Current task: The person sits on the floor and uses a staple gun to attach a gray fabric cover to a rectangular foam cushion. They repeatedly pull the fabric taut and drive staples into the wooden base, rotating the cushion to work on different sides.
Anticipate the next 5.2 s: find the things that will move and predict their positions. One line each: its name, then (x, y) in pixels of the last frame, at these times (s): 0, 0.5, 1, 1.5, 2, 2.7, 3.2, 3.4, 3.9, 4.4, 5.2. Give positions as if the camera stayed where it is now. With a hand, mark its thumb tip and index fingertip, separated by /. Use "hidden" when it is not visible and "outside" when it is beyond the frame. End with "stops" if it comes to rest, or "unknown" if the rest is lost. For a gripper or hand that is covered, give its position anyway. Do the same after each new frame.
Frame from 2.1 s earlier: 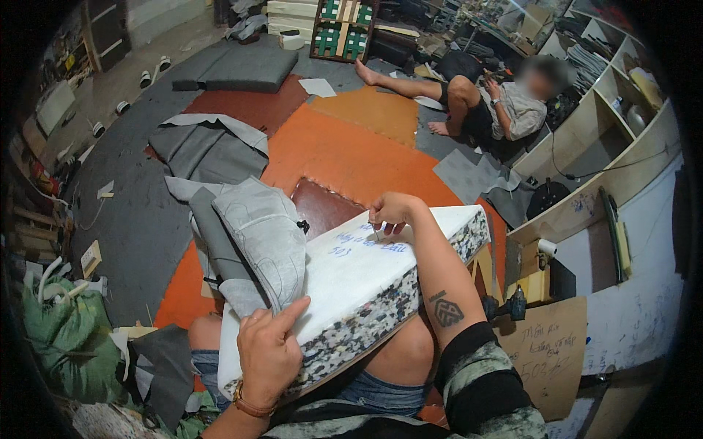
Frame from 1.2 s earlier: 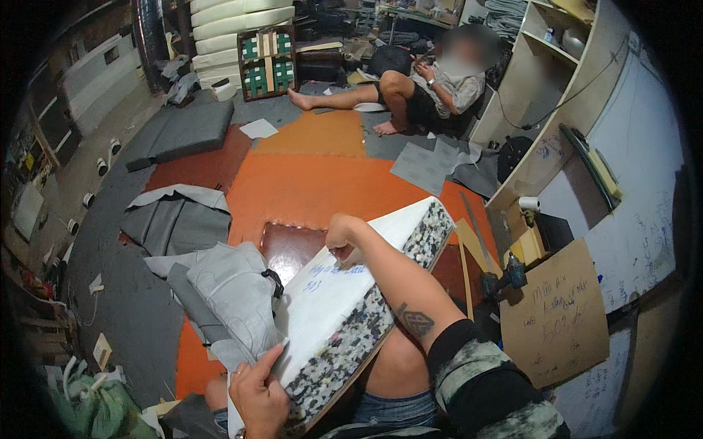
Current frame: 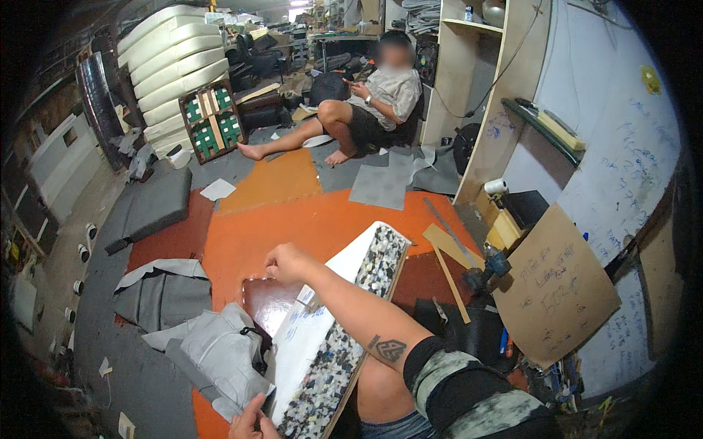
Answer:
gray fabric cover with black cords: (218, 353) (218, 355) (218, 353) (222, 354) (215, 362) (202, 294) (229, 314) (241, 306) (243, 290) stops
left hand: (260, 416)/(260, 397) (264, 408)/(255, 394) (253, 407)/(220, 387) (258, 406)/(230, 388) (195, 396)/(165, 349) (127, 241)/(160, 193) (192, 320)/(187, 286) (285, 303)/(281, 283) (268, 310)/(266, 308) (287, 294)/(289, 293) (292, 313)/(292, 322)
right hand: (271, 270)/(269, 268) (275, 271)/(273, 270) (273, 270)/(271, 268) (274, 270)/(272, 269) (268, 272)/(269, 263) (246, 284)/(244, 276) (284, 281)/(286, 281) (290, 288)/(292, 288) (297, 276)/(301, 279) (293, 284)/(299, 289) (301, 301)/(307, 298)

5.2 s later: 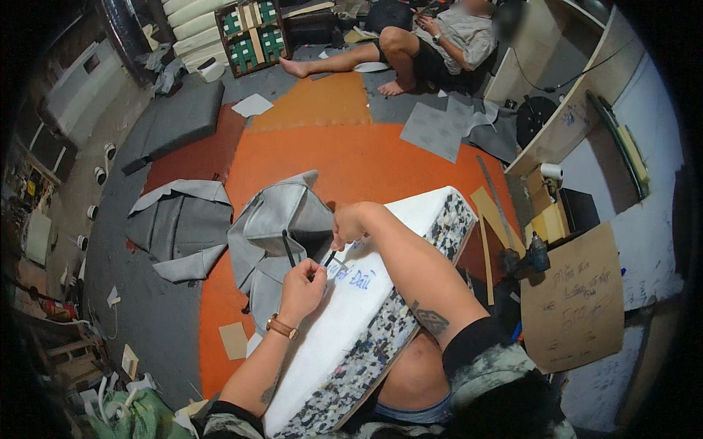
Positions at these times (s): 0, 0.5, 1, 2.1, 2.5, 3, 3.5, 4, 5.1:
foam cushion with wooden base: (362, 305) (362, 305) (358, 284) (375, 258) (357, 278) (338, 305) stops
gray fabric cover with black cords: (275, 230) (274, 227) (280, 222) (276, 222) (276, 224) (285, 233) (285, 236) (286, 231) (256, 274)
long metal needle: (341, 263) (340, 264) hidden (389, 304) (396, 304) (414, 319) hidden hidden (415, 316)
left hand: (323, 267)/(321, 276) (325, 264)/(331, 252) (316, 250)/(317, 250) (332, 259)/(334, 257) (304, 257)/(307, 248) (264, 232)/(257, 220) (248, 244)/(237, 241) (254, 226)/(245, 216) (226, 266)/(226, 285)
right hand: (334, 253)/(341, 249) (323, 246)/(329, 242) (474, 215)/(473, 209) (408, 318)/(392, 307) (415, 314)/(404, 309) (423, 322)/(412, 322) (426, 323)/(419, 324) (432, 328)/(423, 322) (421, 313)/(412, 317)

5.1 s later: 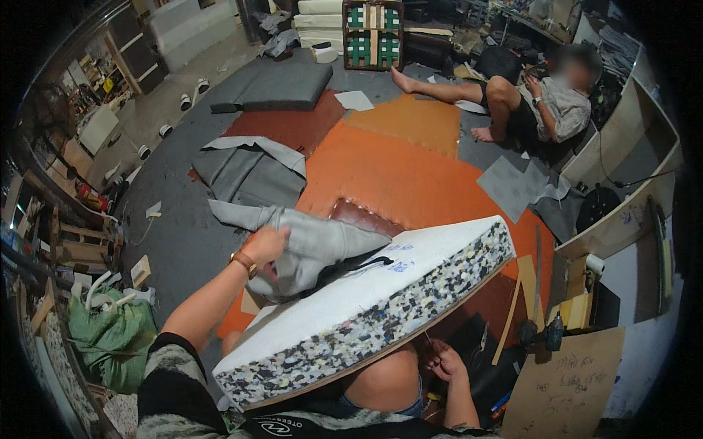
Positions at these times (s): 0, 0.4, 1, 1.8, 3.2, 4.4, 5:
foam cushion with wooden base: (368, 307) (368, 307) (396, 290) (353, 243) (338, 300) (280, 247) (275, 242)
gray fabric cover with black cords: (308, 247) (321, 188) (189, 234) stops
long metal needle: (429, 342) (432, 346) (425, 335) (402, 281) (499, 277) (316, 297) (315, 290)
left hand: (290, 227)/(280, 244) (286, 240)/(282, 252) (427, 342)/(420, 288) (354, 232)/(342, 180) (328, 351)/(297, 286) (219, 291)/(197, 247) (219, 285)/(198, 243)
right hand: (434, 343)/(425, 343) (435, 347)/(426, 346) (430, 344)/(421, 342) (412, 304)/(400, 299) (490, 290)/(485, 284) (346, 315)/(346, 310) (350, 307)/(350, 302)

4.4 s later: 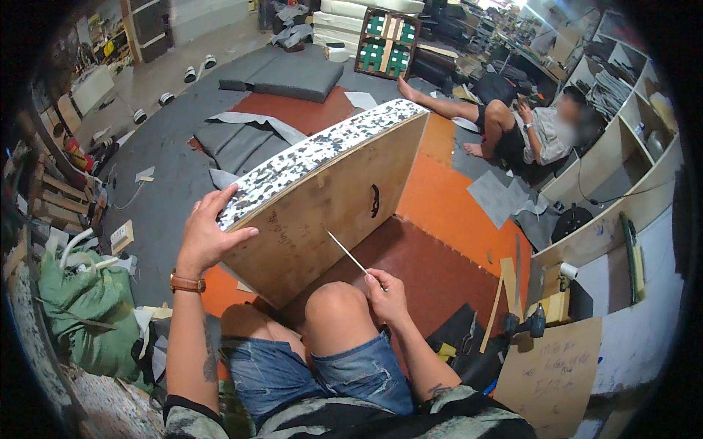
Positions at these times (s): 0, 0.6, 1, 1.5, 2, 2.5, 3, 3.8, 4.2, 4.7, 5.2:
foam cushion with wooden base: (324, 198) (322, 193) (324, 191) (323, 191) (321, 193) (327, 191) (372, 243) (378, 267) stops
gray fabric cover with black cords: (223, 178) (223, 178) (223, 178) (223, 178) (223, 178) (223, 178) (223, 178) (331, 196) (327, 193) (336, 211) (327, 205)
long metal needle: (348, 254) (346, 244) (341, 236) (337, 232) (334, 231) (330, 228) (332, 229) (352, 244) stops
left hand: (253, 235)/(232, 187) (254, 229)/(234, 183) (255, 230)/(234, 185) (256, 230)/(234, 186) (256, 231)/(233, 186) (262, 234)/(239, 188) (346, 345)/(327, 290) (299, 184)/(300, 176) (309, 218)/(304, 220) (312, 218)/(320, 214) (330, 216)/(334, 215)
right hand: (368, 278)/(365, 275) (373, 270)/(370, 266) (361, 256)/(358, 253) (350, 244)/(345, 246) (342, 239)/(342, 232) (337, 234)/(335, 238) (374, 263)/(366, 261) (455, 215)/(472, 214) (451, 214)/(470, 210) (323, 219)/(317, 220) (362, 196)/(359, 194)

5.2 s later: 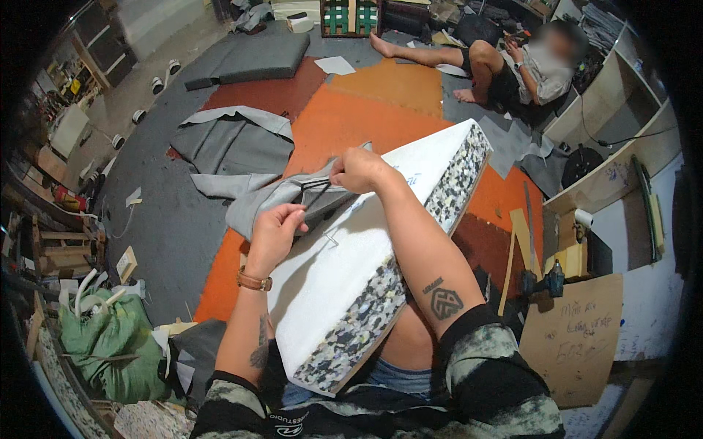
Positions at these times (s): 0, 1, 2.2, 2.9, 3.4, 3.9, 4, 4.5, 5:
gray fabric cover with black cords: (297, 201) (305, 200) (298, 191) (307, 135) (323, 180) (317, 185) (317, 180) (316, 177) (316, 122)
left hand: (302, 212)/(308, 209) (301, 238)/(283, 223) (289, 251)/(285, 253) (296, 138)/(298, 146) (292, 208)/(299, 215) (324, 214)/(317, 229) (331, 216)/(309, 219) (323, 219)/(315, 212) (282, 109)/(280, 107)
right hand: (336, 180)/(334, 178) (343, 123)/(339, 127) (306, 169)/(301, 173) (313, 178)/(304, 184) (305, 194)/(299, 193) (376, 109)/(372, 108) (378, 112)/(373, 111) (405, 108)/(401, 107) (417, 105)/(413, 102)

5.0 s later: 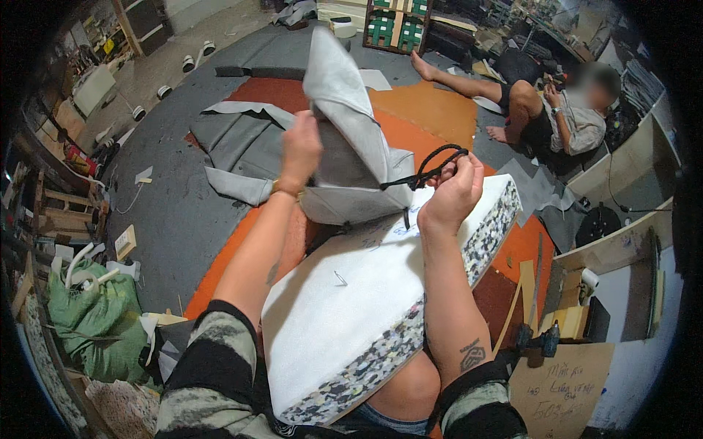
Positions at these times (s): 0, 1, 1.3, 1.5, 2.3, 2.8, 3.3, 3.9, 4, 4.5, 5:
foam cushion with wooden base: (382, 296) (382, 296) (382, 296) (382, 296) (382, 296) (382, 296) (382, 296) (354, 250) (350, 248) (351, 241) (361, 250)
gray fabric cover with black cords: (349, 154) (315, 227) (316, 227) (316, 231) (315, 232) (312, 235) (305, 230) (336, 191) (335, 191) (327, 194) (293, 237)
long metal needle: (341, 279) (341, 279) (341, 279) (341, 279) (342, 279) (343, 275) (340, 270) (361, 298) (359, 296) (366, 306) (370, 310)
left hand: (312, 124)/(310, 121) (336, 258)/(337, 241) (322, 260)/(328, 263) (326, 272)/(328, 285) (332, 276)/(335, 281) (332, 271)/(344, 257) (333, 262)/(336, 260) (304, 232)/(305, 231) (301, 232)/(301, 233) (315, 248)/(320, 240) (354, 332)/(345, 263)
right hand: (461, 156)/(458, 151) (342, 255)/(335, 249) (345, 251)/(341, 246) (351, 254)/(354, 246) (359, 249)/(366, 240) (358, 234)/(358, 226) (334, 212)/(334, 201) (363, 307)/(362, 291) (359, 298)/(352, 288) (381, 331)/(378, 315) (389, 338)/(385, 321)

